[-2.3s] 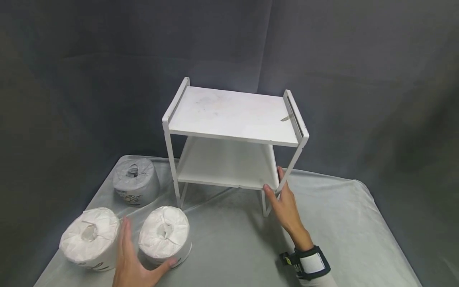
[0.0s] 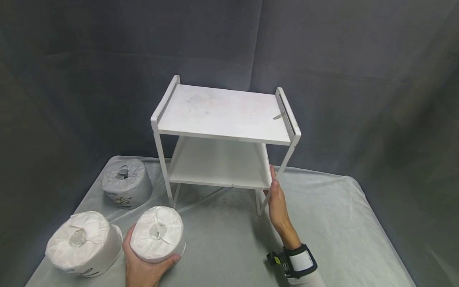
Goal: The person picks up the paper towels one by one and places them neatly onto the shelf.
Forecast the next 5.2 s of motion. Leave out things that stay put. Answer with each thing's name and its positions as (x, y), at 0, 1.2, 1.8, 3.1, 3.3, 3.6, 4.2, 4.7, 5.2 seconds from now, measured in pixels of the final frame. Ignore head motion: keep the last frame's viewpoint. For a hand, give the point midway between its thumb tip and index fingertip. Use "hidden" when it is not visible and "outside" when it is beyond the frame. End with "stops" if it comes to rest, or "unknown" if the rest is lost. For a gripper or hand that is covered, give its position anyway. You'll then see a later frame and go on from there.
white wrapped paper roll: (158, 235) (159, 232) (165, 227) (194, 188) (198, 184) (202, 176) (212, 163) (220, 158) (226, 154)
left hand: (162, 235) (162, 230) (167, 227) (194, 186) (197, 182) (201, 173) (211, 157) (219, 149) (226, 143)

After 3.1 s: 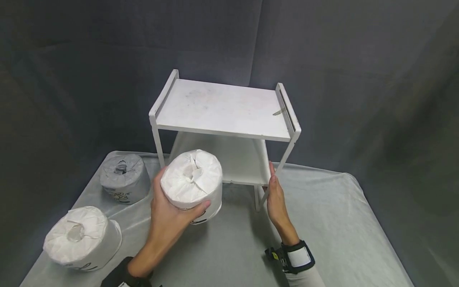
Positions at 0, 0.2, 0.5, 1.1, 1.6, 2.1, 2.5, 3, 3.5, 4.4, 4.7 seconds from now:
white wrapped paper roll: (193, 184) (197, 180) (201, 172) (212, 159) (219, 154) (226, 150) (232, 147) (239, 146) (246, 145) (250, 143) (252, 144)
left hand: (193, 182) (196, 178) (200, 169) (210, 153) (218, 145) (225, 139) (232, 137) (239, 135) (244, 135) (250, 133) (250, 132)

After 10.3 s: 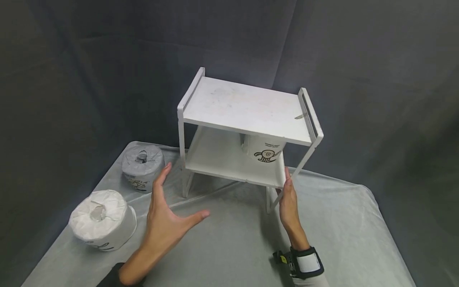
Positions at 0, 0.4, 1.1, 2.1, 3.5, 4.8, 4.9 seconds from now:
left hand: (193, 185) (177, 188) (162, 191) (144, 198) (111, 211) (95, 222) (94, 223)

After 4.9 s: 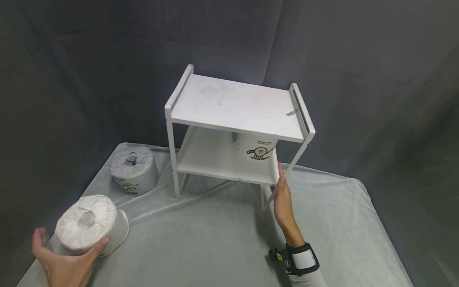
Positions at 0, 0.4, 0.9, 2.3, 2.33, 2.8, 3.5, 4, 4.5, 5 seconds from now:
white wrapped paper roll: (91, 225) (91, 225) (91, 225) (91, 224) (92, 224) (90, 223) (100, 220) (117, 216) (136, 210) (152, 207)
left hand: (83, 229) (87, 229) (93, 225) (97, 221) (96, 221) (95, 221) (105, 215) (122, 213) (141, 207) (155, 204)

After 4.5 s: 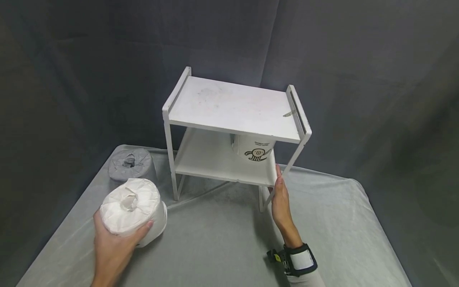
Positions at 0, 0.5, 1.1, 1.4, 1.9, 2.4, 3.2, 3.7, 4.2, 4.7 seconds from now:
white wrapped paper roll: (133, 211) (150, 208) (164, 203) (171, 197) (181, 186) (190, 175) (203, 163) (206, 157) (209, 152) (209, 147)
left hand: (139, 208) (153, 205) (167, 202) (173, 196) (184, 185) (192, 173) (203, 159) (205, 153) (209, 149) (209, 142)

